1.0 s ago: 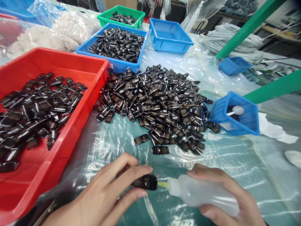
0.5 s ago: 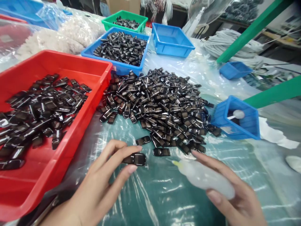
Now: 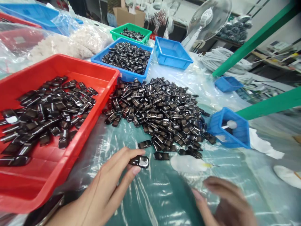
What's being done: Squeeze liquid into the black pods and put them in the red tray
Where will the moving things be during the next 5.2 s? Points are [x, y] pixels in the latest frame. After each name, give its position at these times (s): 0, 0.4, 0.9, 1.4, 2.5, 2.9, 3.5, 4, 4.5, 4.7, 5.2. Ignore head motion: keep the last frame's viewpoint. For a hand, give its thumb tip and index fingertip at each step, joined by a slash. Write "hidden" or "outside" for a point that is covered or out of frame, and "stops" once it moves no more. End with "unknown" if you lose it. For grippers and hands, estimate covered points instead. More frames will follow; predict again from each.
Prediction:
translucent squeeze bottle with yellow nozzle: [189, 165] [189, 165] [189, 165] [189, 165] [193, 168] [208, 178] [204, 187] [200, 188] [197, 191] stops
glossy black pod: [139, 161] [146, 175] [145, 174] [146, 178] hidden hidden hidden hidden hidden hidden hidden
glossy black pod: [145, 144] [145, 144] [145, 144] [145, 144] [149, 143] [142, 157] [139, 162] [142, 169] [145, 179] stops
left hand: [136, 168]/[146, 153] [141, 181]/[152, 167] [140, 181]/[155, 168] [141, 183]/[152, 167] [152, 150]/[148, 139] [145, 157]/[144, 164] [140, 164]/[147, 163] [139, 172]/[150, 163] [144, 181]/[155, 172] [142, 184]/[153, 174] [145, 184]/[154, 174]
right hand: [191, 186]/[199, 181] [158, 175]/[146, 171] [154, 168]/[144, 169] [161, 180]/[160, 183] [182, 165]/[187, 153] [191, 176]/[193, 158] [196, 191]/[188, 172] [189, 191]/[185, 174] [192, 203]/[183, 178] unknown

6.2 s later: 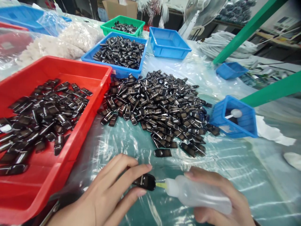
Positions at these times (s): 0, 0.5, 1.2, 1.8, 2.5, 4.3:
translucent squeeze bottle with yellow nozzle: [198, 194] [197, 192] [192, 170] [184, 157] [184, 157] [187, 162]
glossy black pod: [145, 182] [145, 182] [131, 160] [125, 154] [128, 160] hidden
left hand: [140, 187]/[151, 168] [139, 188]/[150, 170] [129, 167]/[138, 152] [126, 162]/[132, 147] [127, 169]/[135, 154] [157, 160]/[161, 154]
right hand: [191, 208]/[184, 176] [191, 210]/[185, 178] [188, 177]/[185, 157] [191, 169]/[203, 160] [150, 162]/[147, 168] [185, 167]/[193, 153]

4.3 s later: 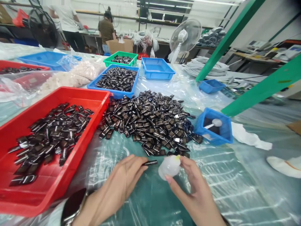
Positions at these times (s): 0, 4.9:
glossy black pod: [150, 163] [133, 181]
left hand: [144, 166]/[148, 161] [131, 187]/[142, 172]

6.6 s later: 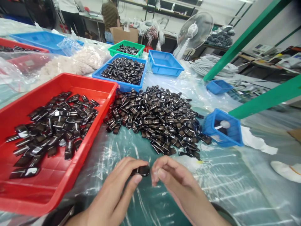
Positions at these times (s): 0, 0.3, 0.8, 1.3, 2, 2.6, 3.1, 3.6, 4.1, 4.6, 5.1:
translucent squeeze bottle with yellow nozzle: [187, 163] [187, 163] [187, 163] [187, 163] [192, 171] [188, 183] [187, 184] stops
glossy black pod: [141, 171] [145, 177] [148, 185] hidden hidden hidden hidden hidden hidden hidden hidden
glossy black pod: [117, 128] [117, 128] [117, 128] [122, 136] [130, 149] [138, 163] [142, 171] [145, 180] [146, 183] stops
left hand: [138, 174]/[150, 164] [140, 180]/[153, 170] [141, 196]/[156, 178] [123, 144]/[124, 129] [137, 151]/[136, 142] [141, 165]/[147, 160] [143, 175]/[153, 158] [147, 184]/[157, 167] [148, 188]/[157, 171] [149, 191]/[157, 175] [151, 190]/[158, 173]
right hand: [157, 167]/[155, 175] [158, 169]/[156, 178] [156, 179]/[147, 182] [207, 167]/[214, 154] [188, 168]/[179, 155] [178, 186]/[177, 167] unknown

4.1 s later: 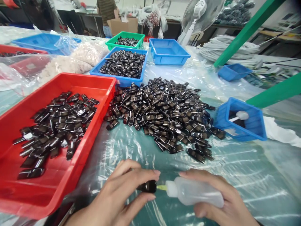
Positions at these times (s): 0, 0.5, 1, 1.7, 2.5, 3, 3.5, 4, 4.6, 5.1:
translucent squeeze bottle with yellow nozzle: [194, 192] [194, 193] [194, 194] [199, 191] [196, 189] [197, 164] [187, 163] stops
glossy black pod: [147, 186] [147, 187] [147, 187] [149, 182] [150, 184] [128, 158] [135, 165] [140, 174] [145, 181] hidden
left hand: [151, 191]/[160, 173] [151, 194]/[160, 177] [155, 193]/[162, 174] [146, 187]/[155, 168] [146, 189]/[156, 173] [127, 164]/[134, 148] [135, 170]/[142, 160] [140, 178]/[148, 168] [143, 185]/[158, 171] [118, 147]/[120, 128]
right hand: [188, 206]/[180, 176] [189, 208]/[180, 179] [189, 213]/[181, 180] [196, 210]/[186, 176] [194, 205]/[185, 178] [191, 168]/[187, 155] [169, 181]/[159, 175] [157, 166]/[155, 171] [152, 179]/[151, 174] [241, 180]/[267, 161]

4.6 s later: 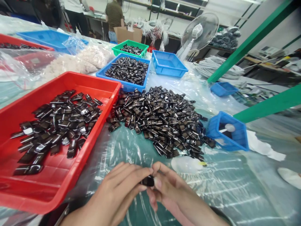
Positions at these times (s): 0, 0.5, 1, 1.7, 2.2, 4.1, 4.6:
translucent squeeze bottle with yellow nozzle: [187, 165] [187, 165] [185, 166] [183, 168] [181, 169] hidden hidden
glossy black pod: [114, 127] [114, 127] [129, 142] [138, 156] [147, 169] [153, 193] [153, 192]
left hand: [145, 185]/[159, 172] [122, 148]/[124, 130] [134, 147]/[134, 139] [134, 160]/[145, 152] [145, 170]/[143, 175] [151, 200]/[163, 184] [153, 200]/[164, 180]
right hand: [154, 178]/[151, 175] [229, 182]/[248, 166] [180, 170]/[181, 159] [177, 175]/[179, 161] [175, 177]/[178, 162] unknown

